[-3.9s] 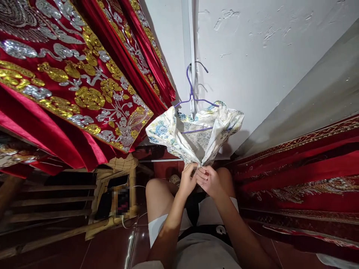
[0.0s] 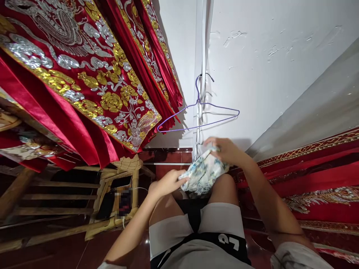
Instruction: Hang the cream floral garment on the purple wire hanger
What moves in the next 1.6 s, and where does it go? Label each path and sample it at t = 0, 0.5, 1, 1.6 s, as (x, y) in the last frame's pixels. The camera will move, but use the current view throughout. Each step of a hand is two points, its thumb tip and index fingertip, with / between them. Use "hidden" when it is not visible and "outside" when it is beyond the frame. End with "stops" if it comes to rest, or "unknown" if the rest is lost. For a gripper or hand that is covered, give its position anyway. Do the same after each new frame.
cream floral garment: (202, 173) (192, 165) (198, 160) (206, 155)
purple wire hanger: (199, 114) (199, 114) (216, 122) (206, 115)
left hand: (190, 180)/(186, 185) (168, 173)/(161, 174) (174, 134)/(178, 130) (169, 129)/(169, 134)
right hand: (213, 155)/(206, 151) (214, 143)/(207, 141) (223, 149)/(220, 149) (238, 128)/(238, 120)

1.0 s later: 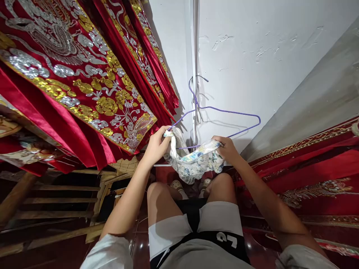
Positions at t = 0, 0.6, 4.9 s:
cream floral garment: (194, 160) (201, 155) (200, 152)
purple wire hanger: (209, 122) (200, 116) (207, 113)
left hand: (169, 135)/(173, 131) (164, 130)/(164, 136) (174, 158)/(173, 155)
right hand: (217, 148)/(215, 148) (232, 128)/(231, 119) (259, 128)/(254, 131)

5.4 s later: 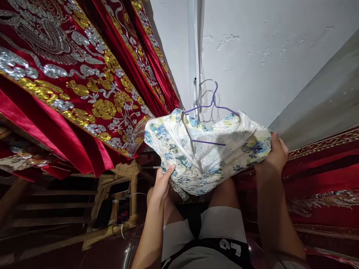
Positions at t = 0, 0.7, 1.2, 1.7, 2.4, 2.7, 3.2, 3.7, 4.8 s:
cream floral garment: (204, 157) (197, 151) (193, 155) (191, 153) (198, 144) (202, 147) (204, 146) (185, 146) (197, 179)
purple wire hanger: (205, 112) (198, 107) (201, 118) stops
left hand: (174, 164)/(174, 159) (171, 162)/(167, 155) (178, 172)/(175, 167) (178, 172)/(175, 167) (196, 180)/(196, 181) (202, 180)/(202, 185) (197, 142)/(197, 131) (142, 131)/(145, 130) (188, 176)/(185, 184)

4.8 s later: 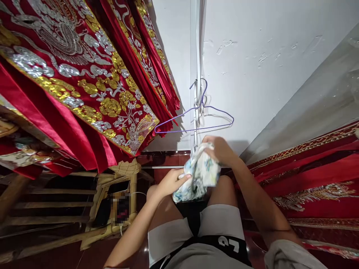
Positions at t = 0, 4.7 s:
cream floral garment: (197, 176) (186, 154)
left hand: (189, 173)/(185, 181) (180, 177)/(181, 172)
right hand: (204, 150)/(202, 147) (198, 174)/(199, 183)

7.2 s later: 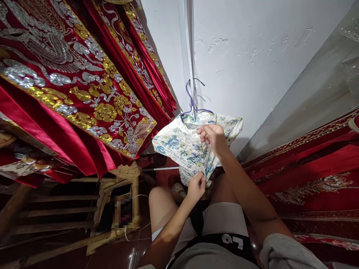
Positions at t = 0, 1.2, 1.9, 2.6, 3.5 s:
cream floral garment: (195, 146) (189, 140) (198, 173) (196, 166) (197, 160)
purple wire hanger: (193, 111) (193, 111) (193, 111) (193, 111) (205, 123)
right hand: (201, 129)/(199, 135) (198, 163)/(198, 170) (207, 146)/(202, 159) (205, 128)/(199, 122) (217, 143)/(219, 146)

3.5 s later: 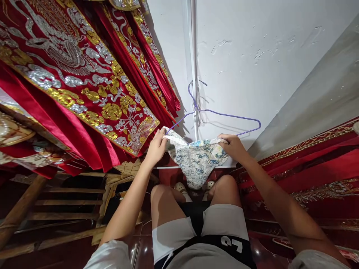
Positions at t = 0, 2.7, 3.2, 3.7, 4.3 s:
cream floral garment: (197, 159) (193, 151) (193, 150) (185, 151) (191, 144)
purple wire hanger: (206, 123) (214, 111) (195, 118) stops
right hand: (218, 143)/(220, 146) (231, 139)/(235, 118) (214, 153)/(215, 142) (193, 169)/(194, 173) (195, 172)/(196, 181)

